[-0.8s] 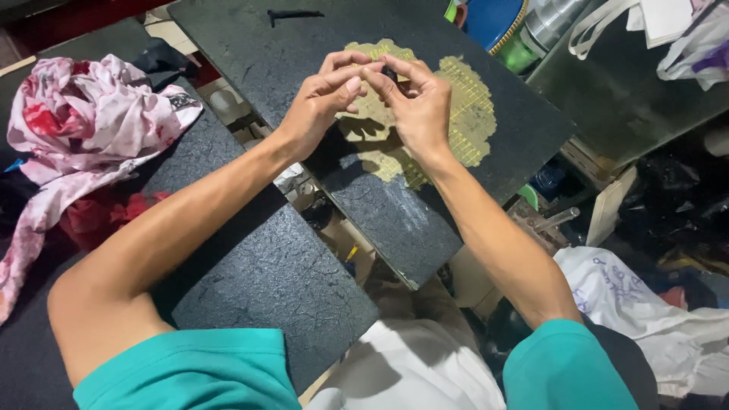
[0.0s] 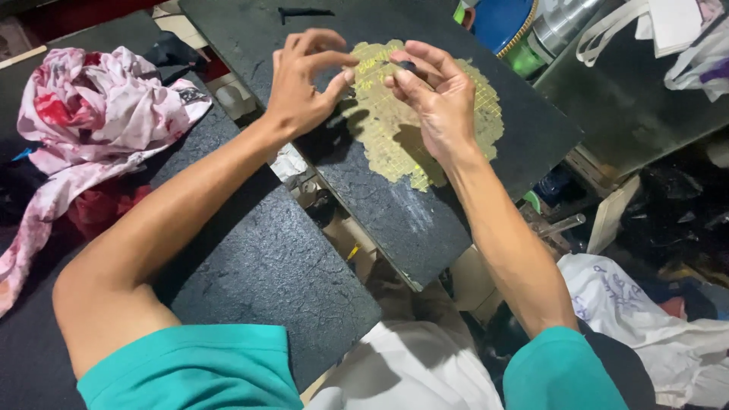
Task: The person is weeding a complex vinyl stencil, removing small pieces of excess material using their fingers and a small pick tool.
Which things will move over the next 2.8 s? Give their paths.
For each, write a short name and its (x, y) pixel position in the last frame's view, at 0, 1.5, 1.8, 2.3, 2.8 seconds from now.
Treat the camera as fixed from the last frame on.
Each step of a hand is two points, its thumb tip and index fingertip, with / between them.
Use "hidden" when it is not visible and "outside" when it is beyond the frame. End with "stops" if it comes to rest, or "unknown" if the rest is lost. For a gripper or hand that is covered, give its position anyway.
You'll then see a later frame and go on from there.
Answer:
small black wad of vinyl scraps: (407, 67) (402, 95) (406, 90) (399, 95) (398, 96)
left hand: (354, 78)/(359, 70) (364, 150)/(357, 148) (365, 148)/(355, 151) (355, 145)/(357, 150) (343, 146)/(350, 155)
right hand: (395, 74)/(405, 48) (390, 102)/(386, 81) (398, 95)/(393, 79) (389, 99)/(386, 85) (389, 103)/(383, 93)

